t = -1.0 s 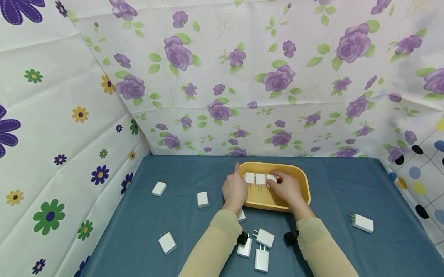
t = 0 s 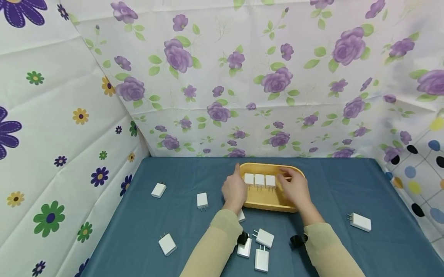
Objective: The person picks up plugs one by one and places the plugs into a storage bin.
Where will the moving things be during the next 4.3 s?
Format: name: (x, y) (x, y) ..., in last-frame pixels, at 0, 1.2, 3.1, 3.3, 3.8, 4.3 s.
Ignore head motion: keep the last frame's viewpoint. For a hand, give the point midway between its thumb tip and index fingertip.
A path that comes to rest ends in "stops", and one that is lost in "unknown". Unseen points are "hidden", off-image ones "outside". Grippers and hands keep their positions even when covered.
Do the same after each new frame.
right hand: (274, 170) (321, 193) (344, 221) stops

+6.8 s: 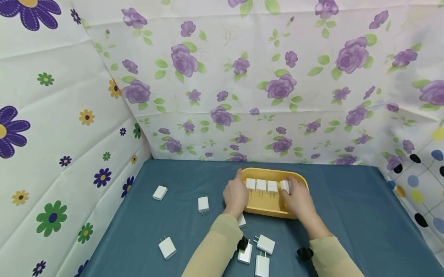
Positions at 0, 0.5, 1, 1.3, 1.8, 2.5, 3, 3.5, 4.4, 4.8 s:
white plug: (266, 245) (266, 245) (266, 245) (266, 245) (266, 245) (266, 245) (265, 243) (266, 242) (277, 239) (279, 237)
right hand: (281, 181) (277, 184) (276, 184) (276, 183) (276, 181) (267, 223) (263, 246) (262, 246) (269, 236) (271, 233)

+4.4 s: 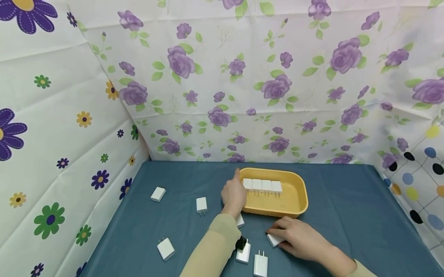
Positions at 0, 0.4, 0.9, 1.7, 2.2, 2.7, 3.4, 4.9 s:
white plug: (275, 239) (277, 236) (290, 190) (288, 186) stops
right hand: (267, 235) (269, 232) (282, 187) (283, 183) (282, 184) (281, 186) (288, 180) (300, 186)

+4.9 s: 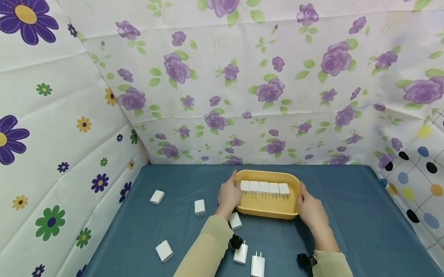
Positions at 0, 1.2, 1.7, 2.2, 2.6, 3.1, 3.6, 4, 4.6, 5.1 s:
white plug: (200, 207) (202, 204) (224, 191) (249, 195) hidden hidden hidden hidden (243, 200) (242, 199)
left hand: (234, 173) (202, 199) (225, 188) (246, 198) (243, 198) (244, 198) (243, 199) (243, 200) (243, 190) (239, 193)

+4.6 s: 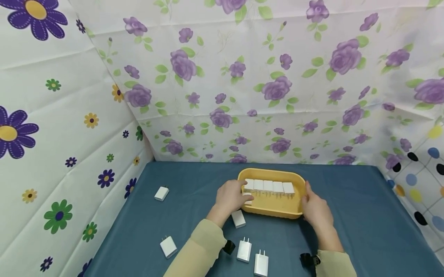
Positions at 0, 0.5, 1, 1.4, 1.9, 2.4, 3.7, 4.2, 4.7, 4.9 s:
white plug: (215, 235) (215, 235) (215, 235) (215, 235) (215, 235) (215, 235) (218, 230) (218, 228) (219, 223) (223, 218)
left hand: (247, 189) (244, 191) (230, 192) (218, 198) (215, 212) (218, 222) (218, 227) (220, 227) (223, 220) (226, 215)

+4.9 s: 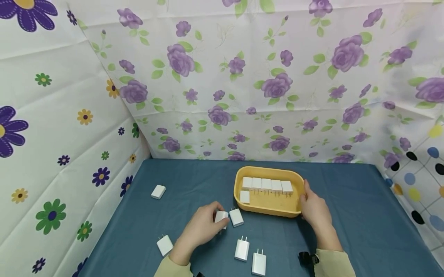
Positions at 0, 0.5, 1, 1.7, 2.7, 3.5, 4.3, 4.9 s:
white plug: (221, 218) (238, 206) (252, 198) (257, 190) (259, 195) (259, 195) (259, 195) (257, 200)
left hand: (224, 214) (240, 202) (253, 195) (258, 188) (256, 195) (258, 195) (258, 194) (257, 186)

